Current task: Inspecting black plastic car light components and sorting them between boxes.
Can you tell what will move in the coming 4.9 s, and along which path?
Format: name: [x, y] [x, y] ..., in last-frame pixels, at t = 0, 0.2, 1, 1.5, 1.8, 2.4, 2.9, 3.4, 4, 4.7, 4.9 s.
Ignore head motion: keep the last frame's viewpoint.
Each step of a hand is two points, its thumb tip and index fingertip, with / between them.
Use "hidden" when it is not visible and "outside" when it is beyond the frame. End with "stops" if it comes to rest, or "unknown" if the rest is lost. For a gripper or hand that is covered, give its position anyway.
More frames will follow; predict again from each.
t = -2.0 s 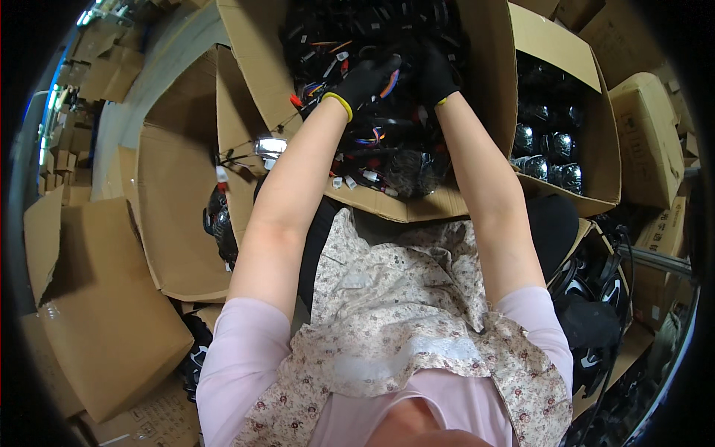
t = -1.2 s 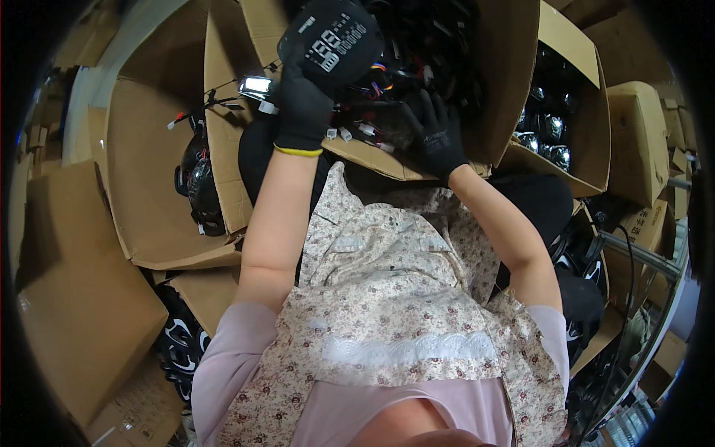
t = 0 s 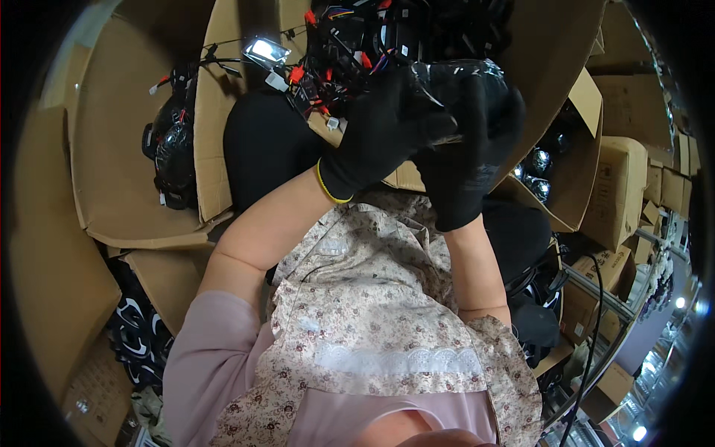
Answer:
black digital display unit with wires: [447, 95] [448, 87] [449, 112] [443, 85] [453, 83] [442, 97] [436, 103] [420, 106] [442, 68] [436, 107] [436, 115]
tinted cover with protective film: [456, 95] [449, 94] [432, 116] [439, 85] [448, 84] [448, 96] [436, 109] [415, 111] [423, 75] [423, 115] [426, 123]
left hand: [438, 112]/[437, 77] [427, 114]/[427, 77] [428, 106]/[434, 81] [418, 125]/[423, 80] [425, 131]/[433, 82] [431, 139]/[440, 67] [422, 162]/[438, 65] [421, 144]/[438, 95] [376, 73]/[392, 49] [423, 116]/[432, 76] [426, 119]/[431, 83]
right hand: [408, 127]/[467, 76] [451, 121]/[494, 83] [460, 118]/[487, 95] [407, 129]/[503, 65] [415, 124]/[501, 54] [413, 138]/[486, 69] [418, 164]/[481, 78] [402, 160]/[467, 81] [465, 106]/[499, 77] [427, 125]/[447, 92] [428, 129]/[448, 97]

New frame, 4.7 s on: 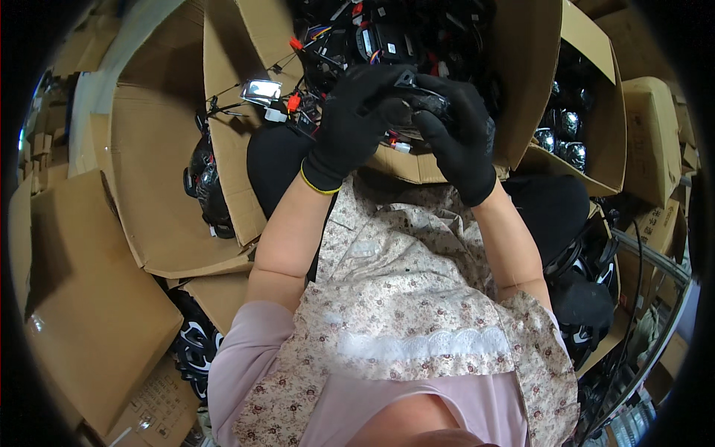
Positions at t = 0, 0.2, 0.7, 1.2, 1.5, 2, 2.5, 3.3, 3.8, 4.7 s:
black digital display unit with wires: [411, 98] [412, 106] [413, 112] [400, 73] [402, 99] [402, 106] [146, 131] [206, 184] stops
tinted cover with protective film: [409, 108] [412, 114] [416, 123] [398, 85] [398, 108] [401, 114] [145, 138] [207, 189] stops
black digital display unit with wires: hidden hidden hidden hidden hidden hidden hidden [339, 69] [376, 77] [400, 97]
tinted cover with protective film: hidden hidden hidden hidden hidden hidden [375, 122] [375, 122] [375, 122] [407, 104]
left hand: [407, 109]/[403, 69] [407, 112]/[400, 77] [405, 129]/[409, 103] [373, 96]/[354, 47] [393, 111]/[365, 67] [386, 117]/[368, 86] [91, 180]/[98, 140] [368, 157]/[393, 108] [347, 74]/[360, 64] [402, 113]/[395, 83]
right hand: [414, 117]/[421, 80] [415, 121]/[420, 84] [412, 131]/[421, 114] [420, 107]/[461, 54] [413, 127]/[430, 81] [426, 120]/[438, 84] [387, 124]/[392, 82] [402, 130]/[394, 123] [428, 132]/[417, 95] [385, 136]/[432, 69]

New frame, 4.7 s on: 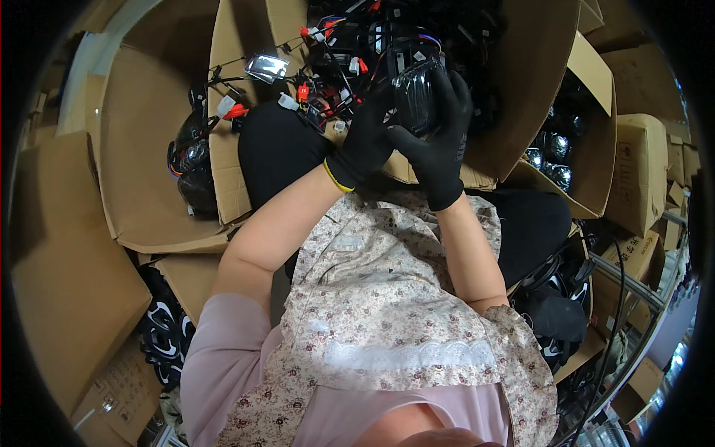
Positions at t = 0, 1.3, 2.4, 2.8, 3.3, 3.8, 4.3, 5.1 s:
black digital display unit with wires: [411, 92] [423, 97] [418, 87] [419, 104] [412, 98] [412, 116] [413, 121] [394, 112]
tinted cover with protective film: [416, 101] [428, 103] [415, 98] [417, 112] [411, 104] [411, 121] [412, 128] [392, 117]
left hand: [404, 110]/[402, 81] [422, 117]/[422, 83] [387, 100]/[387, 71] [413, 121]/[415, 81] [401, 112]/[396, 77] [403, 125]/[403, 90] [409, 145]/[399, 111] [388, 128]/[376, 90]
right hand: [385, 130]/[443, 72] [398, 134]/[429, 88] [450, 112]/[466, 88] [426, 129]/[439, 100] [418, 114]/[427, 95] [406, 133]/[425, 115] [400, 147]/[426, 125] [407, 138]/[420, 106]

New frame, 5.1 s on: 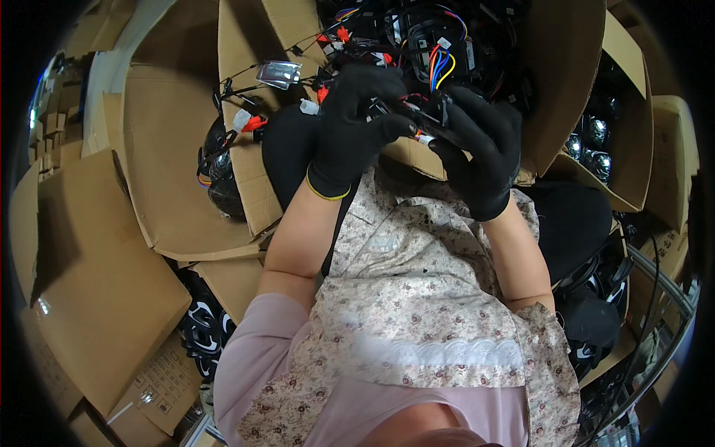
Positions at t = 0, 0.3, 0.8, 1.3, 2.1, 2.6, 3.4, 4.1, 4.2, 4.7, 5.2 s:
black digital display unit with wires: [418, 114] [423, 127] [116, 165] [220, 164] stops
tinted cover with protective film: [416, 121] [421, 134] [113, 168] [222, 170] stops
black digital display unit with wires: [438, 50] [438, 50] [438, 50] [437, 49] [414, 65] [423, 46] [465, 77] [464, 89] [468, 90] [454, 104] [459, 67]
tinted cover with protective film: hidden hidden [466, 122] [466, 122] [466, 122] [449, 111] [469, 89] [466, 98] [469, 98] [457, 113] [466, 82]
left hand: [414, 131]/[396, 90] [419, 143]/[401, 109] [108, 211]/[110, 176] [203, 149]/[182, 137] [400, 55]/[407, 33] [376, 38]/[390, 27] [438, 94]/[444, 68] [440, 104]/[435, 79] [441, 103]/[433, 78] [447, 116]/[441, 82] [407, 78]/[406, 50]
right hand: [436, 138]/[446, 106] [432, 145]/[454, 121] [497, 99]/[515, 80] [456, 52]/[469, 33] [456, 83]/[441, 65] [463, 124]/[457, 90] [447, 122]/[498, 66] [504, 89]/[508, 70] [510, 90]/[506, 78] [470, 98]/[477, 100] [493, 93]/[496, 66]

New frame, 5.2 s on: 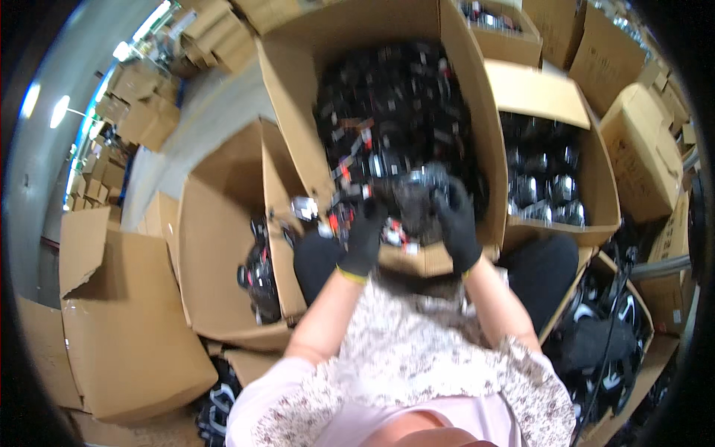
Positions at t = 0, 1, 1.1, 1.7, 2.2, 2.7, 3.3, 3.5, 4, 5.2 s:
black digital display unit with wires: [409, 188] [401, 196] [402, 200] [396, 228] [218, 259] [263, 262] stops
tinted cover with protective film: [411, 196] [401, 203] [402, 206] [397, 234] [217, 261] [262, 265] stops
black digital display unit with wires: [389, 163] [389, 163] [389, 163] [389, 163] [389, 163] [389, 163] [389, 163] [389, 163] [415, 190] [410, 176]
tinted cover with protective film: hidden hidden hidden hidden [422, 220] [422, 220] [424, 216] [431, 210] [447, 208] [435, 208]
left hand: [382, 203]/[381, 184] [379, 202]/[366, 184] [383, 204]/[369, 182] [378, 232]/[376, 214] [203, 260]/[202, 259] [375, 169]/[363, 167] [383, 181]/[381, 174] [387, 182]/[379, 168] [415, 206]/[411, 176] [415, 201]/[425, 190]
right hand: [434, 198]/[435, 179] [414, 222]/[425, 193] [412, 225]/[422, 194] [404, 239]/[410, 203] [420, 218]/[423, 197] [427, 234]/[425, 203] [420, 237]/[428, 200] [427, 230]/[443, 191] [459, 195]/[445, 186] [425, 240]/[447, 180]

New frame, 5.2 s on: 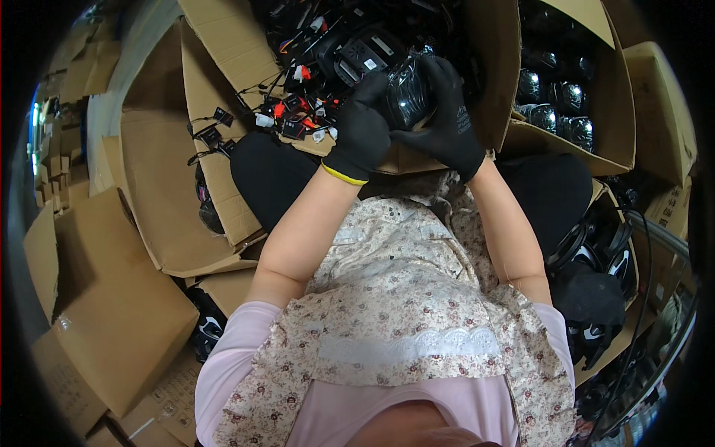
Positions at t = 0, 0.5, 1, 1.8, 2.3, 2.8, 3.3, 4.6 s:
black digital display unit with wires: [364, 58] [364, 58] [364, 4] [346, 52] [274, 119] [220, 170] [202, 163] [341, 113]
tinted cover with protective film: [408, 92] [434, 82] [440, 71] [415, 74] [394, 86] [385, 102] [387, 111] [403, 123]
left hand: [378, 82]/[394, 67] [406, 85]/[397, 59] [404, 24]/outside [317, 42]/[347, 24] [325, 90]/[340, 64] [327, 98]/[349, 86] [328, 106]/[344, 83] [372, 136]/[358, 115]
right hand: [395, 134]/[427, 55] [425, 112]/[450, 55] [425, 100]/[457, 44] [397, 111]/[430, 43] [388, 119]/[415, 56] [422, 105]/[429, 59] [423, 111]/[427, 64] [431, 107]/[427, 92]

